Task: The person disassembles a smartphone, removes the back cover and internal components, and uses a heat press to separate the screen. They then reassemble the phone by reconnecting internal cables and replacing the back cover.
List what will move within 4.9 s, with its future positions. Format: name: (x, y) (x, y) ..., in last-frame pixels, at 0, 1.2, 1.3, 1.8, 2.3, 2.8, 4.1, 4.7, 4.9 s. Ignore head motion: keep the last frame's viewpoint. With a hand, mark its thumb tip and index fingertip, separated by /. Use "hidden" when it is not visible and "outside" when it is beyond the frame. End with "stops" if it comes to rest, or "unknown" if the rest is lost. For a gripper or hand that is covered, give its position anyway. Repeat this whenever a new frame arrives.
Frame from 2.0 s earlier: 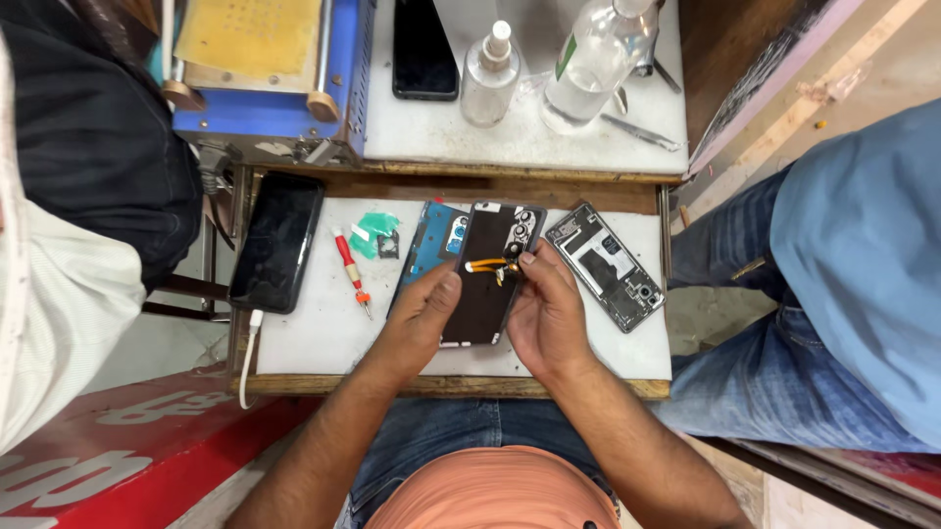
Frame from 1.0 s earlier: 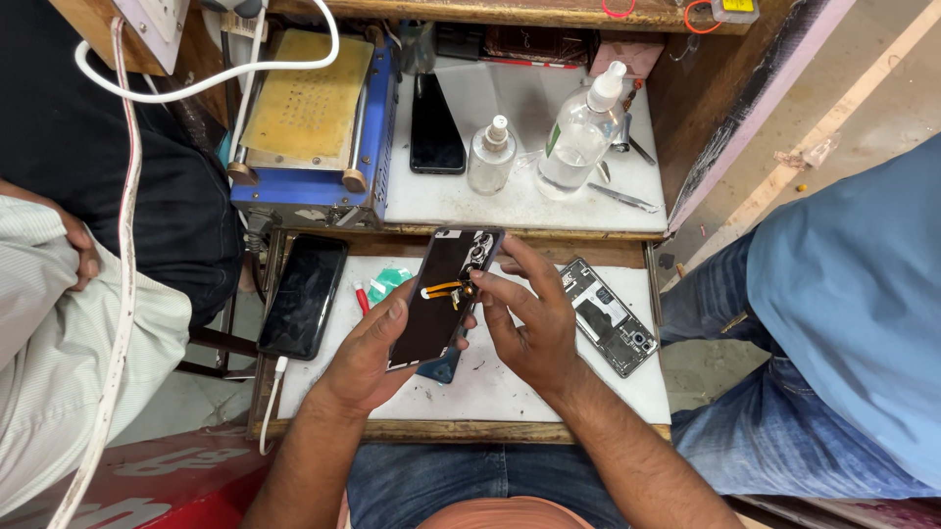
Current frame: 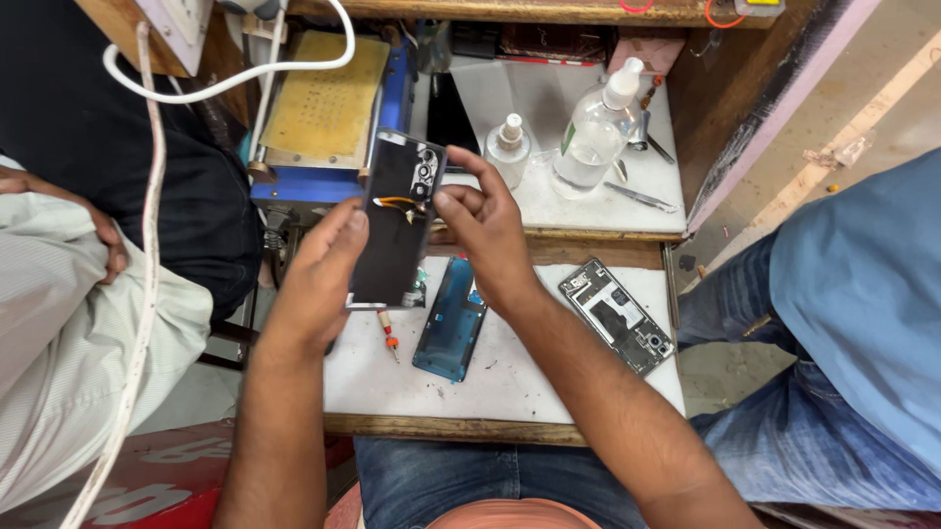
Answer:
dark phone back cover with orange flex cable: (396, 220) (285, 73) (288, 73) (310, 91) (335, 114) (335, 113) (349, 130) (341, 120) (341, 113)
opened smartphone body with exposed internals: (616, 316) (616, 316) (616, 316) (616, 316) (616, 316) (616, 316) (568, 323) (563, 316) (561, 313)
left hand: (367, 216)/(398, 204) (297, 74)/(317, 37) (301, 77)/(323, 40) (320, 105)/(337, 68) (349, 119)/(362, 86) (343, 113)/(357, 89) (333, 114)/(353, 100) (323, 106)/(335, 97) (322, 100)/(332, 93)
right hand: (440, 197)/(449, 152) (351, 47)/(298, 16) (350, 41)/(291, 6) (571, 179)/(532, 137) (553, 330)/(541, 310) (460, 336)/(458, 305) (506, 305)/(512, 269) (504, 290)/(498, 264) (503, 286)/(497, 257)

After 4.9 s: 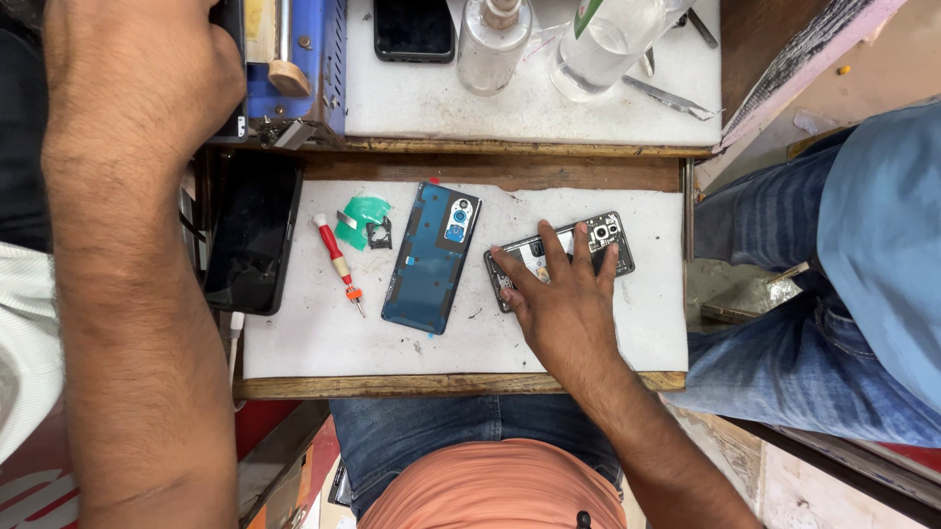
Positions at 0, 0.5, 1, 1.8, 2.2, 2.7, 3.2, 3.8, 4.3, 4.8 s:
dark phone back cover with orange flex cable: (228, 51) (222, 40) (239, 49) (247, 38) (280, 48) (309, 46) (281, 17) (270, 30) (285, 57) (294, 99)
opened smartphone body with exposed internals: (559, 262) (556, 256) (562, 267) (578, 279) (594, 280) (585, 268) (586, 263) (583, 270) (571, 274) (564, 280)
left hand: (184, 28)/(203, 12) (174, 14)/(190, 4) (202, 34)/(233, 3) (255, 66)/(273, 27) (295, 62)/(313, 35) (322, 67)/(344, 20) (294, 51)/(312, 1) (288, 55)/(307, 8) (291, 76)/(307, 41) (292, 103)/(308, 70)
right hand: (505, 299)/(497, 257) (499, 292)/(493, 250) (507, 302)/(502, 263) (528, 315)/(520, 270) (544, 316)/(536, 274) (534, 301)/(531, 266) (534, 297)/(532, 261) (530, 304)/(522, 257) (526, 304)/(518, 267) (517, 311)/(517, 278)

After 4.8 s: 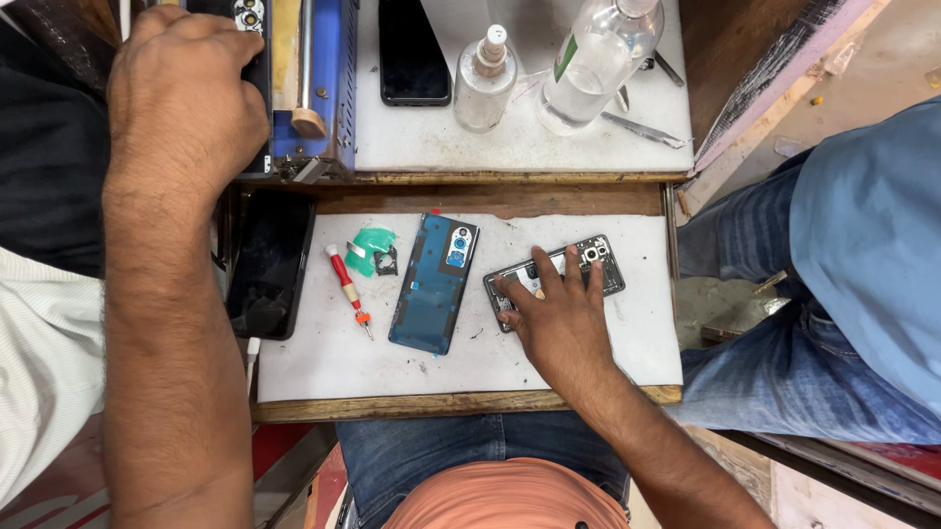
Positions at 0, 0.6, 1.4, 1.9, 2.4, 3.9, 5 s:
dark phone back cover with orange flex cable: (235, 76) (232, 82) (230, 83) (220, 60) (215, 71) (227, 95) (225, 92)
opened smartphone body with exposed internals: (553, 282) (551, 286) (551, 301) (562, 329) (579, 241) hidden hidden
left hand: (232, 80)/(250, 43) (234, 90)/(250, 58) (242, 106)/(261, 65) (231, 98)/(253, 50) (235, 101)/(258, 52) (255, 102)/(261, 65) (283, 114)/(260, 73)
right hand: (502, 318)/(501, 280) (599, 310)/(636, 264) (557, 340)/(526, 273) (553, 348)/(554, 318) (606, 184)/(557, 130) (585, 297)/(580, 289) (589, 303)/(588, 294)

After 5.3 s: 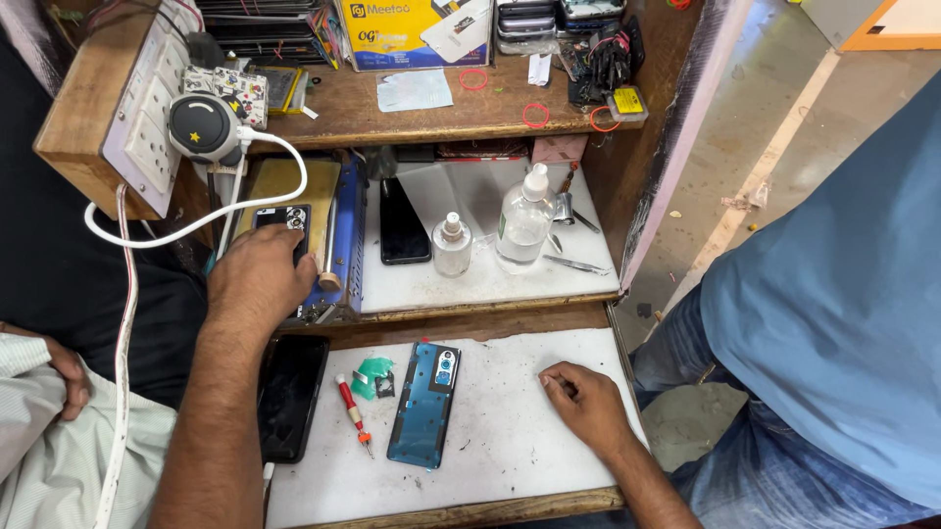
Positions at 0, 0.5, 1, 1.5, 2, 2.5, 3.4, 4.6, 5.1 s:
dark phone back cover with orange flex cable: (279, 242) (282, 247) (273, 251) (393, 322) (504, 387) (521, 402) (516, 388) (523, 379) (520, 380)
left hand: (312, 258)/(297, 234) (313, 261)/(300, 238) (302, 256)/(276, 203) (334, 296)/(338, 247) (507, 409)/(492, 362) (531, 427)/(517, 366) (518, 400)/(515, 379) (365, 384)/(362, 371) (362, 371)/(357, 360)
right hand: (542, 381)/(543, 375) (544, 382)/(543, 376) (549, 390)/(548, 381) (549, 398)/(543, 389) (520, 417)/(530, 366) (554, 378)/(518, 361) (546, 377)/(529, 375) (548, 358)/(535, 358) (548, 363)/(534, 359)

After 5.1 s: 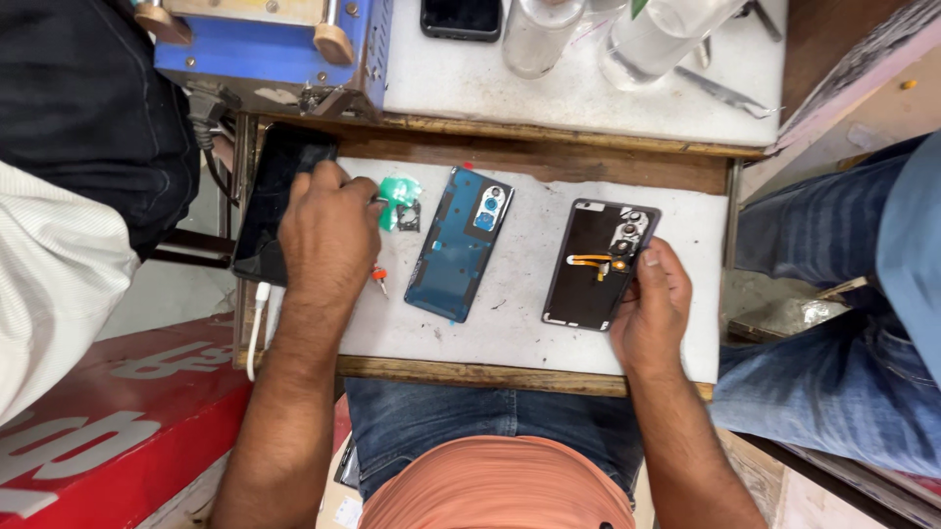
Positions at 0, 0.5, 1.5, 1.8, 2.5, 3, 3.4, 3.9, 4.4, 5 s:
dark phone back cover with orange flex cable: (598, 264) (589, 272) (606, 281) (605, 287) (604, 292) (604, 292) (604, 291) (601, 293) (593, 275) (589, 275)
left hand: (378, 209)/(371, 191) (528, 262)/(532, 249) (598, 278)/(617, 254) (597, 283)/(614, 261) (593, 290)/(610, 266) (594, 290)/(615, 266) (592, 291)/(612, 268) (584, 296)/(609, 271) (590, 244)/(593, 238) (585, 247)/(592, 239)
right hand: (651, 253)/(626, 240) (636, 262)/(613, 247) (617, 274)/(621, 260) (615, 280)/(620, 267) (613, 285)/(619, 280) (614, 285)/(620, 282) (612, 286)/(619, 279) (610, 289)/(618, 278) (628, 259)/(618, 232) (619, 259)/(618, 240)

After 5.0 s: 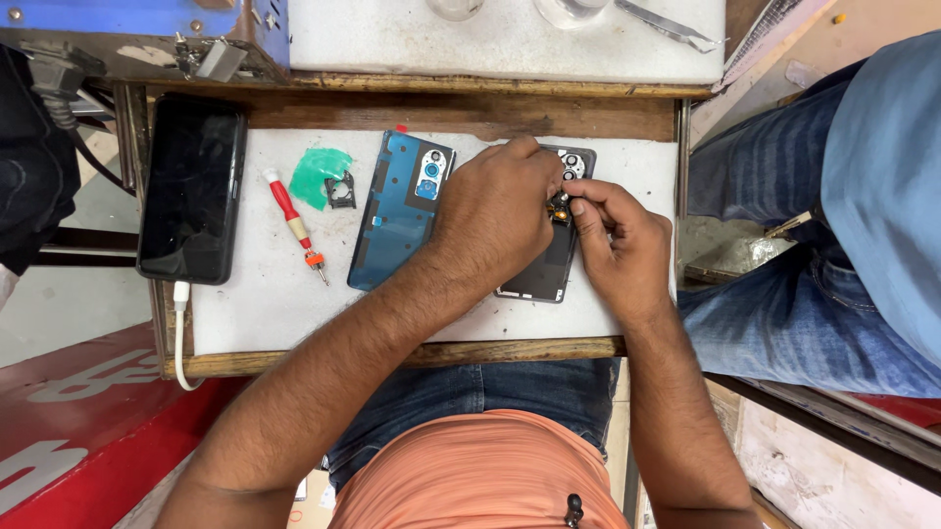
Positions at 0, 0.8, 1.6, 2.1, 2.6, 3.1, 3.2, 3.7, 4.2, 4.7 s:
dark phone back cover with orange flex cable: (547, 223) (541, 232) (525, 235) (527, 240) (525, 264) (524, 302) (525, 305) stops
left hand: (540, 194)/(547, 185) (317, 172)/(323, 159) (529, 230)/(533, 200) (531, 235)/(536, 215) (515, 284)/(534, 256) (517, 310)/(533, 300) (524, 313)/(530, 302) (533, 318)/(534, 300) stops
right hand: (576, 205)/(574, 185) (573, 207)/(568, 195) (563, 216)/(558, 204) (565, 239)/(578, 230) (567, 283)/(586, 286) (562, 317)/(572, 346) (562, 320)/(573, 337) (560, 326)/(575, 330) (561, 324)/(573, 336) (562, 321)/(579, 330)

